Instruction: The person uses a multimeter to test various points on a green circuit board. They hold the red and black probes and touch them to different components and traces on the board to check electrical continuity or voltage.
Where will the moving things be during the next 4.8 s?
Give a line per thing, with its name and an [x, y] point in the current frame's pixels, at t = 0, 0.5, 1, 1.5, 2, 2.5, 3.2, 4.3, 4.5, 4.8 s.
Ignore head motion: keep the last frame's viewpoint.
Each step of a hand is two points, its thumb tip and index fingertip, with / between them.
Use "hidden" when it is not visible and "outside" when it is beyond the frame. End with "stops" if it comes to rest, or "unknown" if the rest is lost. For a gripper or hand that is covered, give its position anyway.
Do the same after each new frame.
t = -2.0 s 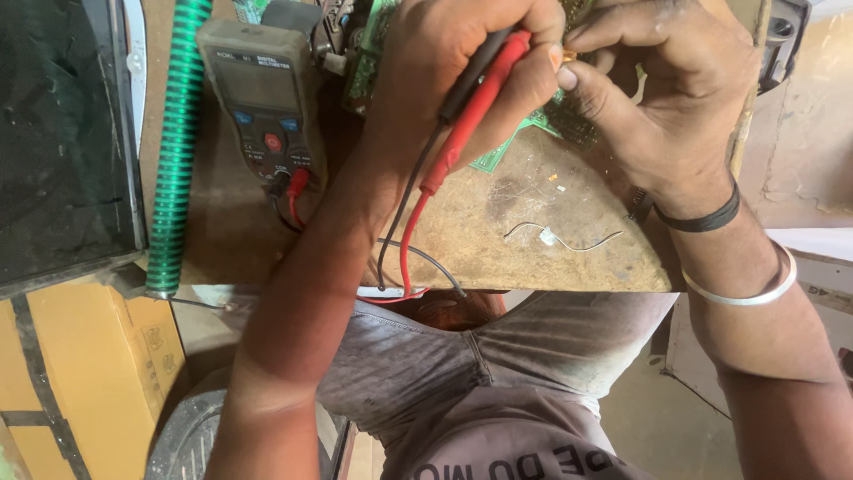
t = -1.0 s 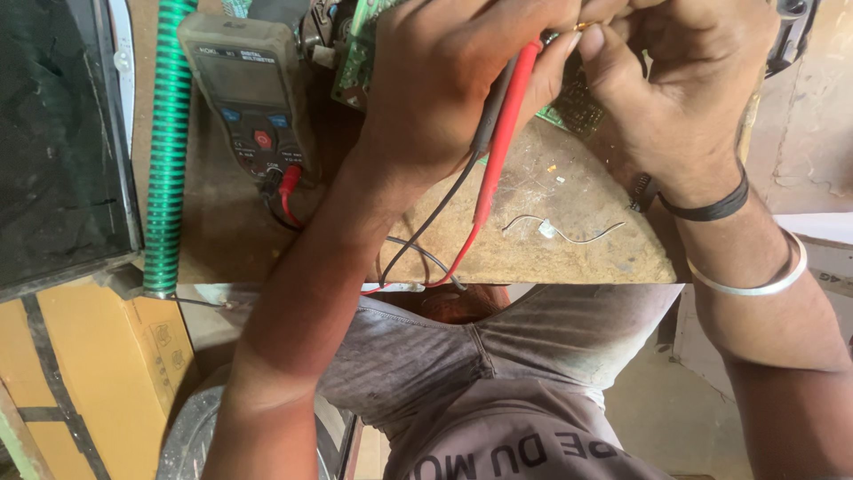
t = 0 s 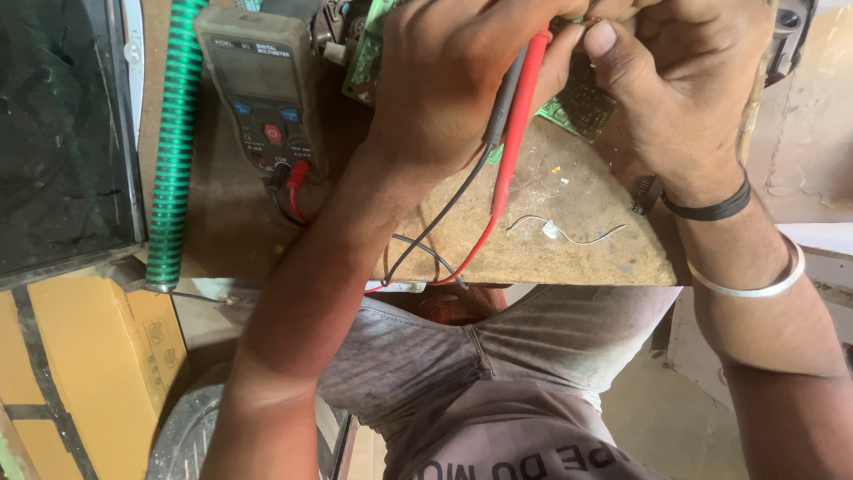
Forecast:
red and black multimeter probes: [517, 91] [509, 93] [511, 95] [518, 96] [515, 103] [522, 81] [519, 92] [513, 83] [516, 84] [497, 70]
small electronic component with wire leads: [585, 21] [581, 24] hidden hidden hidden [588, 11] [595, 22] [584, 14] [582, 22] [571, 54]
left hand: [575, 27]/[572, 3] [561, 37]/[569, 7] [558, 44]/[544, 31] [550, 53]/[561, 13] [553, 60]/[545, 31] [576, 51]/outside [587, 55]/outside [600, 35]/[558, 16] [609, 48]/[564, 16] [588, 11]/outside
right hand: [598, 32]/[601, 24] [584, 30]/[583, 32] [586, 41]/[580, 37] [590, 45]/[609, 13] [581, 53]/[614, 11] [614, 35]/outside [624, 31]/outside [582, 46]/[607, 24] [586, 39]/[605, 27] [578, 61]/[586, 54]

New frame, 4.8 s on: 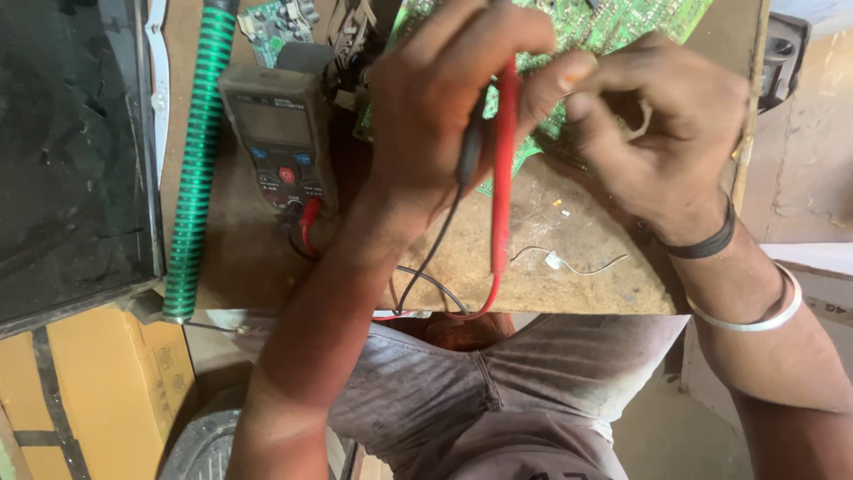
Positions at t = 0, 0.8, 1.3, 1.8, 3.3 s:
red and black multimeter probes: [493, 117] [465, 95] [443, 122] [469, 122] [465, 136]
small electronic component with wire leads: [565, 93] [592, 80] [612, 70] [593, 59] hidden
left hand: [577, 66]/[537, 48] [544, 24]/[487, 26] [509, 100]/[515, 19] [528, 111]/[528, 24] [537, 78]/[520, 50]
right hand: [572, 100]/[579, 93] [510, 157]/[533, 162] [624, 65]/[631, 77] [617, 67]/[618, 64] [508, 233]/[541, 214]

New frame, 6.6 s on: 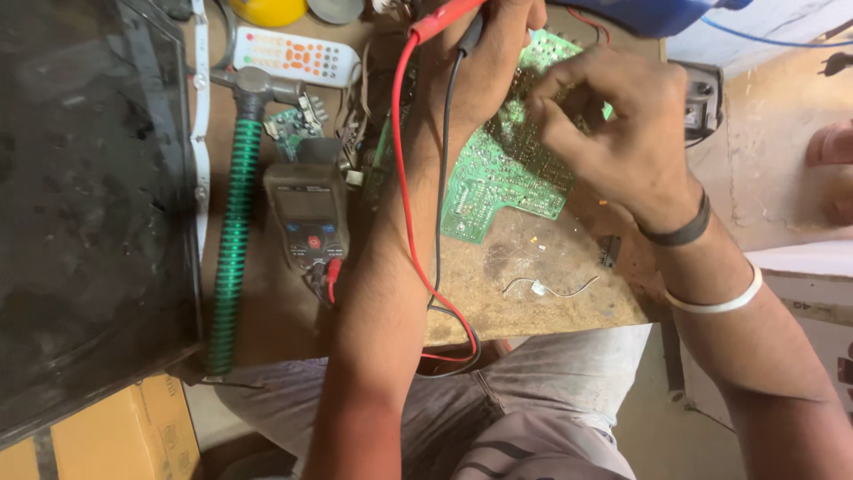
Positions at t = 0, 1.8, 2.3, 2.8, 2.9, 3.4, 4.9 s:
red and black multimeter probes: [460, 13] hidden hidden hidden hidden hidden outside
small electronic component with wire leads: [526, 101] [440, 176] [453, 187] hidden hidden hidden [572, 45]
right hand: [547, 103]/[553, 104] [445, 180]/[453, 173] [467, 192]/[472, 185] [475, 217]/[472, 209] [485, 200]/[487, 192] [489, 190]/[494, 177] [580, 49]/[596, 55]

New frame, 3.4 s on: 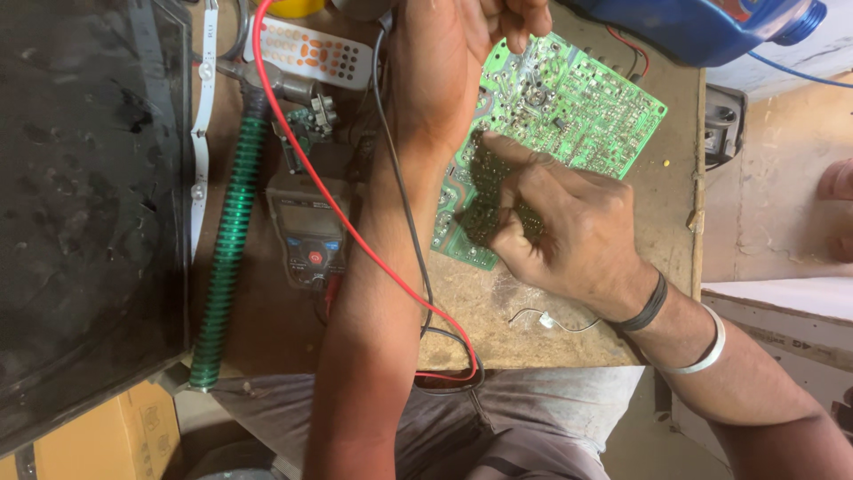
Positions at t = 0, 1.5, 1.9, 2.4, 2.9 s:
small electronic component with wire leads: hidden [617, 70] [581, 103] [568, 113] [558, 128]
right hand: [514, 215]/[521, 204] [624, 75]/[640, 84] [585, 106]/[606, 108] [577, 114]/[596, 115] [565, 125]/[584, 112]

